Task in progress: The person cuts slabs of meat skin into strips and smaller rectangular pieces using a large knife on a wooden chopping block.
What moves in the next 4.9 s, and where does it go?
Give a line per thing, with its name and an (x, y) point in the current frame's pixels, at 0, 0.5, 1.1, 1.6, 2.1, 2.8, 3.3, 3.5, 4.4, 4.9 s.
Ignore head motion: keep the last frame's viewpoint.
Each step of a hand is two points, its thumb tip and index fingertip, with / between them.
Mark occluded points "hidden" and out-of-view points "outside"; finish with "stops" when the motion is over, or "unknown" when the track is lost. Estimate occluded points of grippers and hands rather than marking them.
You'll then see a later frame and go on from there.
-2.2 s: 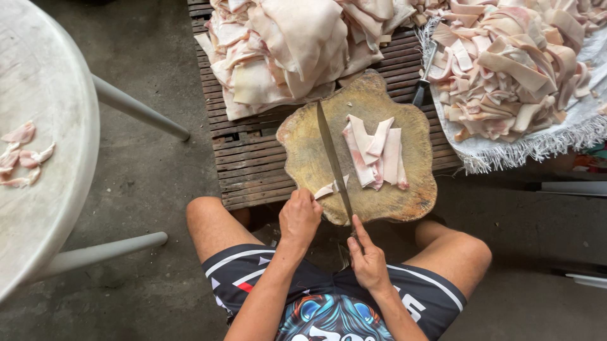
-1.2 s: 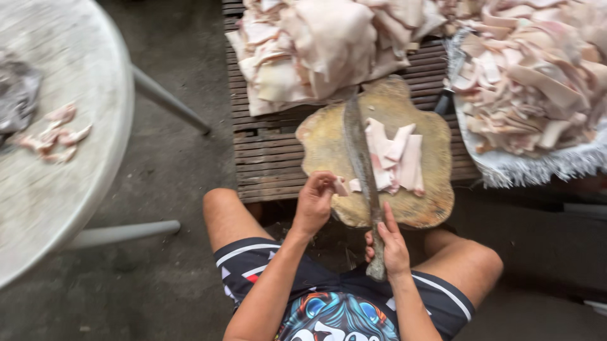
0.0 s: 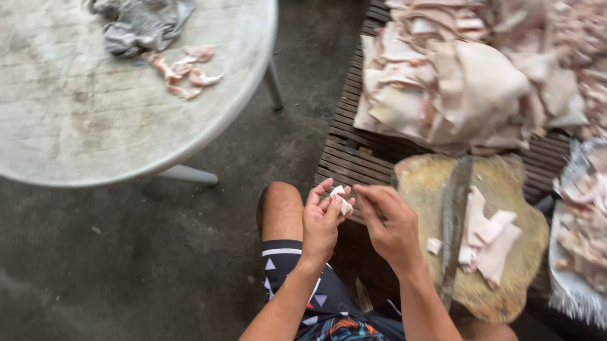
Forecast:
small narrow piece of meat skin: (340, 199) (263, 175) (187, 157) (300, 172) (404, 210) (409, 206) (408, 209) stops
small razor blade: hidden (125, 85) (185, 132) (339, 142) hidden hidden hidden hidden hidden hidden
left hand: (338, 201)/(334, 186) (263, 175)/(266, 170) (174, 160)/(180, 152) (299, 174)/(303, 168) (403, 205)/(405, 202) (411, 205)/(414, 204) stops
right hand: (362, 201)/(361, 188) (143, 111)/(129, 93) (211, 150)/(189, 137) (343, 146)/(342, 142) (434, 225)/(429, 221) (417, 223)/(417, 218) (420, 220)/(417, 218) (421, 222)/(416, 219) (434, 233)/(430, 230) (420, 217)/(419, 215)

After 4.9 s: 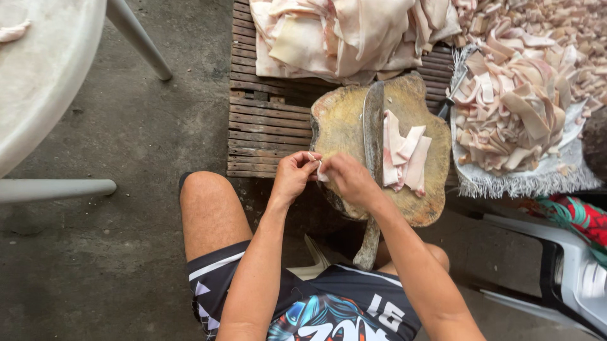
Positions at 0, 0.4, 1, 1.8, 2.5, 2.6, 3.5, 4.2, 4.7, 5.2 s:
large knife: (374, 163) (374, 163) (374, 163) (374, 163) (374, 163) (374, 163) (374, 163) (374, 163) (368, 189) (371, 153)
small narrow piece of meat skin: (320, 170) (319, 169) (319, 165) (320, 166) (318, 161) (317, 161) (299, 165) (321, 167) (334, 168) (335, 167)
small razor blade: hidden hidden hidden hidden hidden hidden (323, 206) (283, 153) stops
left hand: (318, 160)/(321, 159) (317, 159)/(320, 157) (318, 158)/(320, 155) (315, 158)/(317, 153) (313, 153)/(315, 151) (313, 154)/(314, 151) (299, 159)/(300, 150) (287, 186)/(287, 174) (323, 174)/(324, 170) (321, 170)/(321, 170)
right hand: (328, 173)/(327, 171) (328, 173)/(326, 173) (326, 185)/(324, 185) (340, 186)/(337, 181) (329, 177)/(324, 174) (328, 173)/(324, 171) (324, 207)/(321, 200) (351, 212)/(367, 197) (369, 239)/(372, 220) (373, 264)/(404, 242)

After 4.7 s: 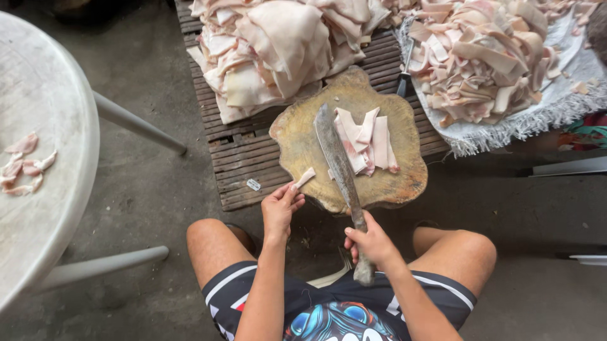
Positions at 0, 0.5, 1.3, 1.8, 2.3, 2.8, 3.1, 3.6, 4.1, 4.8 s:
large knife: (345, 185) (312, 155) (418, 148) (410, 150) (425, 160) (402, 156) (403, 161) (475, 160) (382, 166) (392, 151)
bunch of meat skin strips: (366, 142) (366, 142) (366, 145) (365, 147) (350, 126) (357, 162) (357, 162) (482, 31) (510, 13) (510, 13)
triangular slab of meat skin: (285, 38) (285, 38) (285, 38) (285, 38) (285, 38) (285, 38) (285, 38) (285, 38) (298, 33) (327, 6)
left hand: (294, 186)/(296, 183) (292, 183)/(295, 184) (367, 146)/(325, 137) (387, 151)/(345, 126) (349, 137)/(339, 122) (352, 179)/(346, 161) (351, 177)/(345, 164) (437, 65)/(426, 56) (306, 54)/(291, 17) (319, 2)/outside
right hand: (351, 230)/(354, 211) (342, 250)/(352, 222) (406, 207)/(427, 180) (406, 206)/(425, 180) (409, 217)/(433, 191) (395, 217)/(416, 191) (396, 217)/(416, 192) (427, 213)/(463, 199) (384, 221)/(399, 196) (395, 189)/(407, 165)

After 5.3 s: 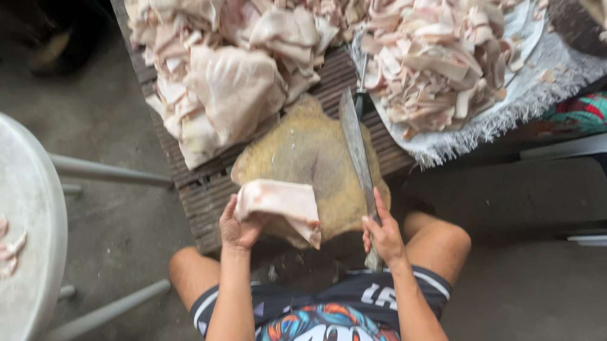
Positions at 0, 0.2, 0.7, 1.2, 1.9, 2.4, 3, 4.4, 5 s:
large knife: (361, 170) (351, 174) (356, 190) (325, 179) (326, 179) (326, 179) (456, 148) (320, 175) (335, 194)
triangular slab of meat skin: (283, 207) (284, 203) (300, 186) (290, 188) (295, 191) (298, 189) (298, 189) (309, 201) (310, 208)
left hand: (234, 197)/(253, 187) (231, 197)/(249, 194) (296, 185)/(289, 171) (270, 191)/(266, 179) (269, 196)/(266, 182) (282, 193)/(277, 178) (276, 189)/(276, 177) (292, 203)/(287, 204) (294, 200)/(290, 199)
right hand: (365, 219)/(375, 189) (355, 220)/(363, 188) (358, 233)/(369, 206) (346, 249)/(348, 221) (339, 253)/(342, 227) (346, 245)/(348, 217) (354, 255)/(361, 234) (355, 251)/(357, 220) (353, 238)/(355, 212)

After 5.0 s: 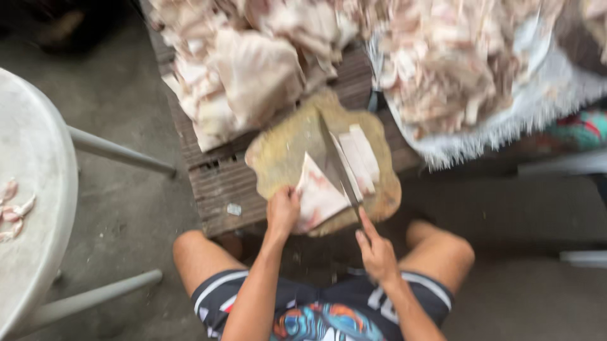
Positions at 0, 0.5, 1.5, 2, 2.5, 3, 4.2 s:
large knife: (343, 180) (331, 182) (335, 171) (320, 160) (323, 175) (339, 167) (319, 162)
triangular slab of meat skin: (316, 194) (308, 189) (307, 191) (309, 183) (301, 180) (296, 194) (302, 184)
left hand: (300, 185)/(295, 185) (296, 192)/(290, 184) (294, 180)/(298, 181) (292, 185)/(291, 185) (291, 182)/(291, 186) (283, 196)/(285, 196) (293, 187)/(292, 193)
right hand: (359, 225)/(362, 199) (348, 234)/(350, 207) (351, 226)/(355, 200) (353, 252)/(358, 221) (344, 239)/(347, 213) (356, 234)/(361, 204) (344, 251)/(350, 229)

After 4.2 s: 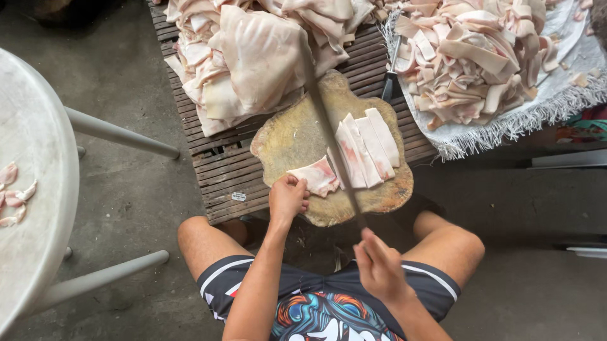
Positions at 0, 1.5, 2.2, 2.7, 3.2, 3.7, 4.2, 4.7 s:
large knife: (336, 156) (338, 181) (316, 186) (340, 173) (329, 166) (337, 155) stops
small razor blade: (239, 197) (239, 197) (239, 197) (239, 197) (239, 197) (239, 197) (271, 197) (305, 198)
triangular slab of meat skin: (313, 177) (311, 200) (298, 207) (297, 206) (299, 208) (289, 207) (282, 206) (273, 205)
left hand: (304, 180)/(302, 186) (295, 214)/(303, 210) (288, 217)/(288, 216) (291, 208)/(288, 211) (299, 212)/(299, 201) (291, 211)/(289, 198) (284, 207)/(281, 201) (269, 206)/(268, 195)
right hand: (355, 248)/(364, 225) (351, 237)/(357, 210) (334, 248)/(336, 220) (350, 225)/(356, 198) (343, 226)/(346, 200) (286, 191)/(282, 181) (243, 191)/(245, 185) (309, 187)/(313, 186)

